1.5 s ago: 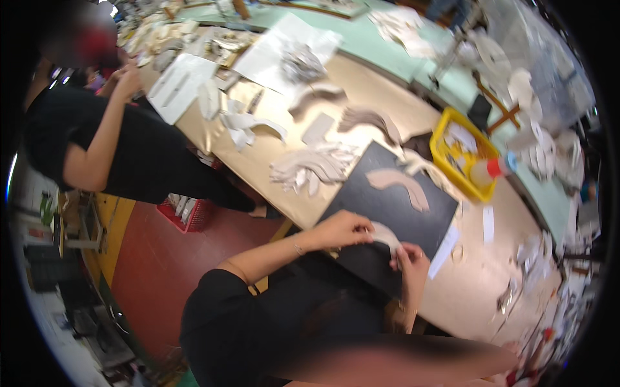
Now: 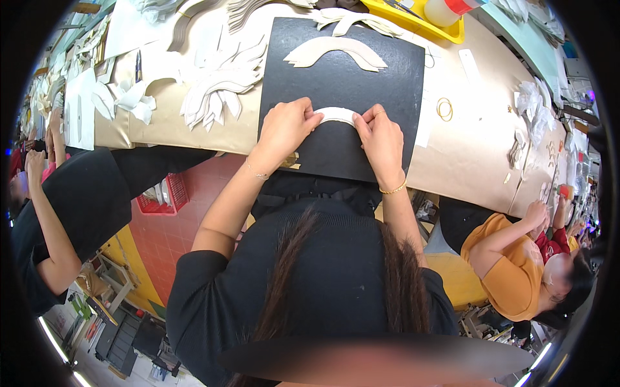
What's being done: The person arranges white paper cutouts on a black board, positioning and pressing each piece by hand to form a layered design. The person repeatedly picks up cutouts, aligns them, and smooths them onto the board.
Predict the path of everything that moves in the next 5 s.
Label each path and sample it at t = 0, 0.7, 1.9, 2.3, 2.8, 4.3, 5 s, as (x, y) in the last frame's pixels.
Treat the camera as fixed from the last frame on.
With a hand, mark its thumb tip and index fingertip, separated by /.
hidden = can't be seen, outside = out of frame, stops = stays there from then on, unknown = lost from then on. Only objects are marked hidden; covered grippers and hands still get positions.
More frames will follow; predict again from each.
white curved cutout: (336, 114) (337, 117) (325, 118) (350, 120) (242, 76) hidden hidden
white curved strip: hidden hidden (328, 141) (445, 128) (401, 121) (433, 114) (334, 130)
left hand: (320, 115)/(304, 118) (304, 122)/(297, 128) (310, 136)/(314, 122) (336, 121)/(331, 102) (216, 86)/(208, 79) (329, 135)/(326, 126) (315, 129)/(310, 133)
right hand: (356, 116)/(366, 122) (371, 136)/(375, 140) (348, 125)/(340, 116) (452, 124)/(451, 117) (405, 115)/(401, 109) (437, 111)/(435, 105) (350, 139)/(351, 145)

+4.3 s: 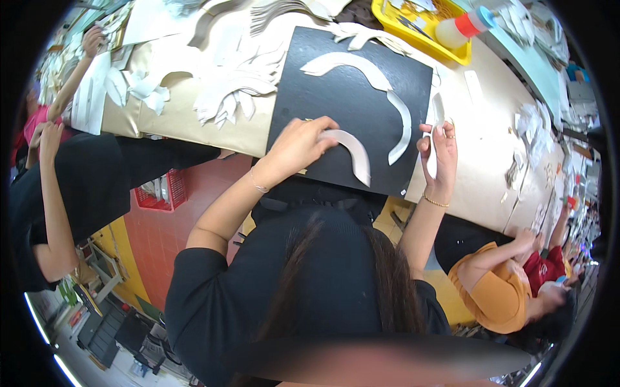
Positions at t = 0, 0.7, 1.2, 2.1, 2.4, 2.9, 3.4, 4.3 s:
white curved strip: (437, 131) (342, 140) (341, 138) (339, 130) (338, 132) (340, 133) (348, 136) (332, 132)
beige curved cutout: (349, 143) (343, 144) (341, 143) (339, 134) (338, 135) (340, 135) (349, 137) (332, 134)
left hand: (337, 144)/(334, 135) (324, 137)/(318, 140) (326, 135)/(311, 138) (323, 131)/(310, 135) (308, 137)/(302, 140) (307, 137)/(294, 140) (302, 140)/(288, 130) (319, 145)/(320, 121)
right hand: (440, 128)/(439, 123) (356, 150)/(357, 156) (357, 149)/(360, 158) (358, 137)/(366, 143) (368, 153)/(371, 159) (368, 155)/(379, 160) (300, 171)/(306, 127) (358, 137)/(355, 129)

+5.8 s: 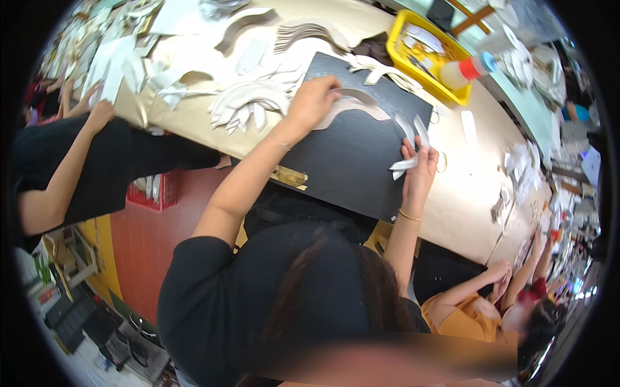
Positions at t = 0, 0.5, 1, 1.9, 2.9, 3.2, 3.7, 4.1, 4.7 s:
white curved strip: (421, 135) (414, 161) (345, 161) (344, 159) (343, 159) (342, 159) (342, 159) (346, 160) (352, 169)
white curved strip: (406, 131) (406, 131) (406, 131) (406, 131) (406, 131) (406, 131) (406, 131) (406, 131) (417, 140)
beige curved cutout: (355, 95) (358, 166) (352, 165) (343, 163) (342, 161) (342, 161) (342, 160) (346, 161) (352, 170)
left hand: (340, 94)/(339, 84) (347, 166)/(350, 152) (333, 162)/(328, 165) (330, 158)/(314, 161) (313, 161)/(303, 167) (314, 162)/(300, 167) (305, 164)/(297, 160) (317, 197)/(329, 171) (334, 166)/(332, 155)
right hand: (425, 146)/(422, 143) (415, 159)/(412, 151) (355, 172)/(357, 165) (360, 165)/(363, 168) (371, 183)/(374, 183) (369, 184)/(373, 184) (363, 190)/(371, 186) (315, 192)/(335, 155) (406, 146)/(420, 134)

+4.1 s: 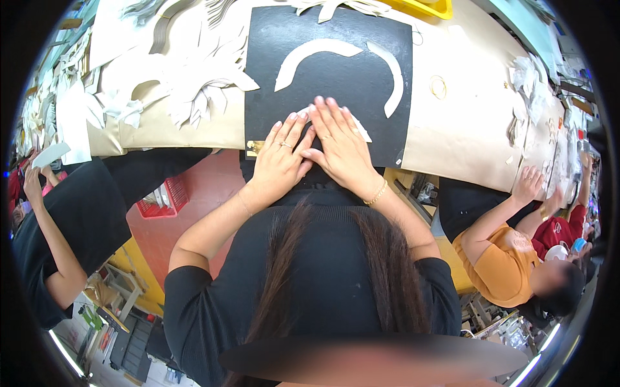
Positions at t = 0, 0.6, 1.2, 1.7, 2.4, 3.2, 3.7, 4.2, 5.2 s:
white curved strip: (327, 110) (337, 118) hidden hidden hidden hidden hidden hidden hidden
white curved strip: (396, 75) (395, 69) (392, 65) (401, 88) (337, 117) (342, 101) stops
beige curved cutout: (327, 111) (337, 119) hidden hidden hidden hidden hidden hidden hidden
beige curved cutout: (312, 46) (312, 46) (312, 46) (346, 104) (340, 100) (342, 105) (339, 105) stops
left hand: (309, 158)/(312, 128) (316, 121)/(310, 110) (297, 70)/(284, 44) (358, 139)/(356, 101) (319, 113)/(313, 117) (324, 105)/(311, 117) (323, 105)/(309, 116) (322, 106)/(308, 115) (347, 134)/(360, 105)
right hand: (302, 155)/(313, 109) (393, 77)/(405, 60) (397, 69)/(400, 65) (404, 87)/(398, 80) (356, 115)/(356, 116) (362, 103)/(367, 109) (361, 104)/(366, 109) (360, 104)/(367, 107) (361, 105)/(371, 99)

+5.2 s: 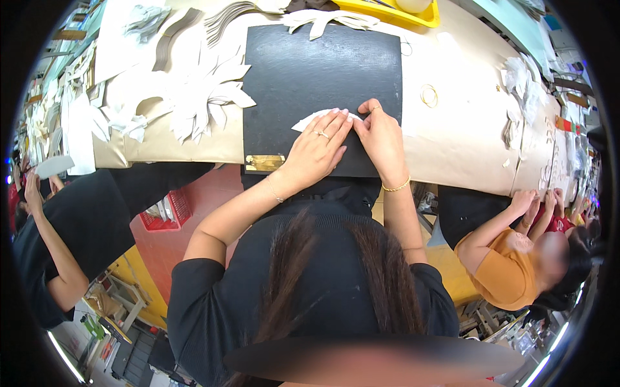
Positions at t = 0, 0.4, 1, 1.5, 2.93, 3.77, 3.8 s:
pile of curved cutouts: (207, 96) (207, 96) (207, 96) (215, 92) (205, 77) (346, 68) (346, 68)
left hand: (342, 147)/(353, 118) (358, 162)/(370, 135) (320, 141)/(316, 106) (219, 102)/(182, 78) (207, 92)/(195, 82) (337, 75)/(335, 40) (337, 78)/(337, 42)
right hand: (355, 118)/(364, 111) (392, 143)/(399, 139) (347, 127)/(347, 104) (350, 125)/(361, 95) (336, 124)/(340, 118) (337, 129)/(340, 124) (337, 132)/(340, 127)

